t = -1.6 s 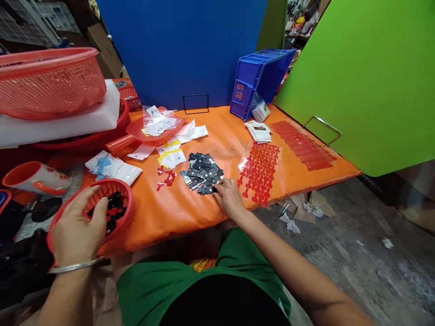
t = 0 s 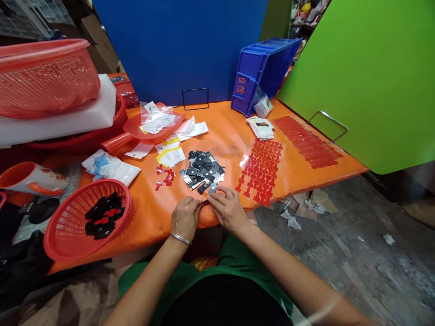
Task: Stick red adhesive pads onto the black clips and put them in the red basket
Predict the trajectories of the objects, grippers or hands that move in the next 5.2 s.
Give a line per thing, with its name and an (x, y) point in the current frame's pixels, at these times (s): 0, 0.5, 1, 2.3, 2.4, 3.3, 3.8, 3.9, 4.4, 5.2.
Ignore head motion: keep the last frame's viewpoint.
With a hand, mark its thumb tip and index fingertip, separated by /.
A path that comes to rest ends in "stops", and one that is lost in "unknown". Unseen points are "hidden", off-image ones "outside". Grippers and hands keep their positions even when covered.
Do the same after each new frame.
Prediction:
black clip: (205, 202) (202, 199) (239, 184) (225, 195) (220, 199) stops
red adhesive pad: hidden hidden (257, 191) (237, 196) (229, 200) (221, 199) stops
left hand: (202, 203)/(203, 203) (204, 200)/(204, 200) (243, 187)/(238, 186) (227, 203)/(226, 192) (222, 208)/(221, 197) (220, 209)/(221, 198) (221, 204)/(221, 198) stops
right hand: (212, 205)/(204, 197) (245, 189)/(241, 188) (259, 182)/(257, 182) (241, 194)/(245, 193) (229, 200)/(233, 198) (219, 199)/(224, 198) (219, 199)/(223, 198) (219, 199)/(223, 198) (223, 195)/(222, 197) (220, 195)/(227, 186)

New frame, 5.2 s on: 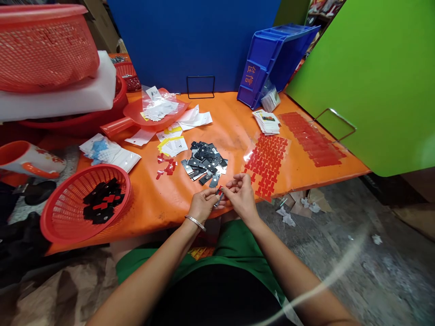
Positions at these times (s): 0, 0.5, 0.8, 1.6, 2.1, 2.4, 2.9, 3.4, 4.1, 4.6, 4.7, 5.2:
black clip: (220, 192) (205, 189) hidden hidden hidden hidden hidden hidden hidden hidden hidden hidden
red adhesive pad: (221, 190) (206, 188) hidden hidden hidden hidden hidden hidden hidden hidden hidden hidden
black clip: hidden hidden hidden (215, 192) (209, 193) (213, 183) (259, 171) (260, 170) (230, 188) (221, 191) stops
red adhesive pad: hidden hidden hidden hidden (261, 189) (263, 188) (266, 185) (268, 183) (238, 190) (226, 190) stops
left hand: (223, 195)/(223, 191) (205, 190)/(206, 185) unknown
right hand: (223, 187)/(230, 178) (225, 183)/(222, 188) (210, 187)/(215, 176) (222, 192)/(216, 196) (267, 179)/(263, 180) (276, 179)/(270, 179) (272, 181)/(269, 180) (274, 180)/(273, 181) (238, 189)/(243, 189) (224, 191)/(229, 190) stops

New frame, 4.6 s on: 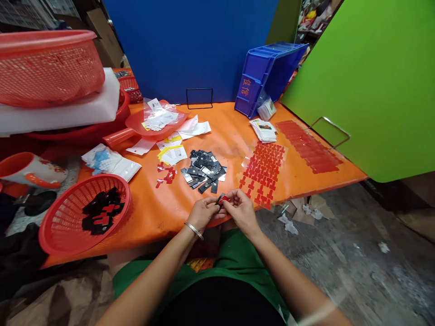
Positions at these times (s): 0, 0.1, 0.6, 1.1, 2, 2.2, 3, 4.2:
left hand: (223, 208)/(224, 200) (222, 207)/(224, 199) (224, 207)/(224, 200) (222, 203)/(224, 201) (225, 202)/(224, 201) (228, 202)/(226, 202) (176, 191)/(173, 181) (256, 209)/(259, 197)
right hand: (223, 200)/(228, 198) (222, 200)/(227, 199) (222, 200)/(227, 199) (228, 198)/(227, 198) (225, 195)/(232, 187) (226, 192)/(226, 201) (279, 194)/(275, 196) (272, 195)/(274, 199)

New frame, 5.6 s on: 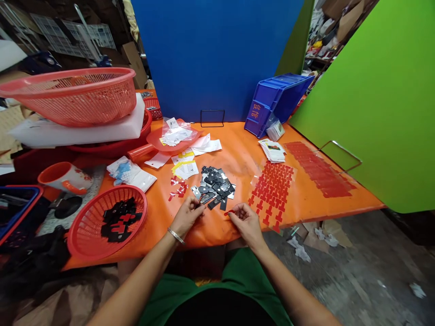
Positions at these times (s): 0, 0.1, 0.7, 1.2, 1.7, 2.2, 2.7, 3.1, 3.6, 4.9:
black clip: (203, 205) (206, 209) (214, 217) (214, 218) (214, 218) (214, 218) (215, 216) (216, 216) stops
red adhesive pad: (227, 213) (227, 213) (218, 217) (216, 218) (217, 217) (217, 218) (218, 215) stops
left hand: (206, 204)/(199, 204) (210, 211)/(202, 210) (216, 222)/(216, 216) (216, 223)/(217, 217) (216, 222)/(217, 217) (215, 222)/(216, 217) (215, 219)/(217, 216) (215, 218)/(216, 215) (215, 218)/(216, 215) (220, 223)/(221, 220)
right hand: (228, 211)/(234, 212) (227, 211)/(233, 213) (219, 216)/(223, 216) (217, 216)/(221, 217) (217, 217)/(220, 217) (217, 216)/(220, 216) (217, 216)/(220, 216) (221, 216)/(219, 216) (220, 212)/(220, 214) (217, 216)/(220, 211)

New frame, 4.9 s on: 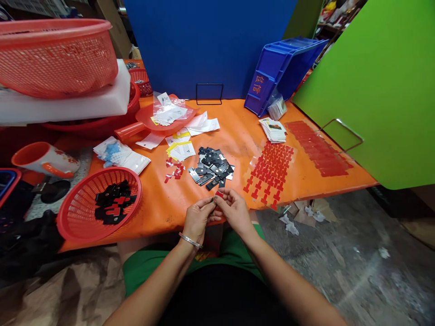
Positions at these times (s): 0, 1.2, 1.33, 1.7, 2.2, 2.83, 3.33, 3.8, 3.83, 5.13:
black clip: hidden hidden hidden hidden hidden hidden hidden (203, 179) (203, 182) (213, 199)
red adhesive pad: hidden hidden hidden hidden (261, 174) (266, 173) (255, 180) (237, 189) (237, 190) (217, 198)
right hand: (216, 196)/(218, 191) (267, 184)/(265, 184) (273, 181)/(271, 183) (269, 174)/(265, 175) (261, 172)/(261, 170) (268, 171)/(268, 172) (256, 178)/(261, 179) (239, 188)/(243, 190) (238, 188)/(242, 190) (217, 199)/(220, 199)

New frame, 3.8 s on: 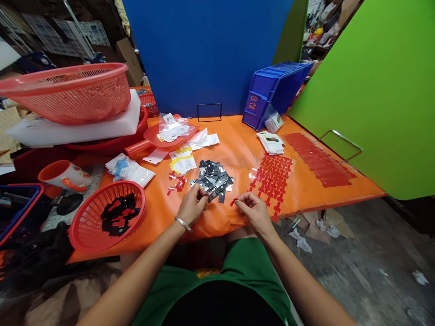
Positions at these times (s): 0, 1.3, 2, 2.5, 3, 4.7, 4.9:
black clip: (202, 194) (212, 211) (213, 210) (214, 210) (214, 210) hidden hidden
red adhesive pad: (234, 201) (215, 210) (216, 208) (216, 208) (216, 208) hidden hidden
left hand: (209, 196)/(205, 196) (215, 217)/(214, 208) (215, 215)/(215, 209) stops
right hand: (235, 200)/(239, 202) (216, 210)/(219, 210) (216, 210)/(219, 211) (219, 209)/(218, 209) (217, 205)/(219, 208) (272, 188)/(268, 187) (270, 188)/(266, 187)

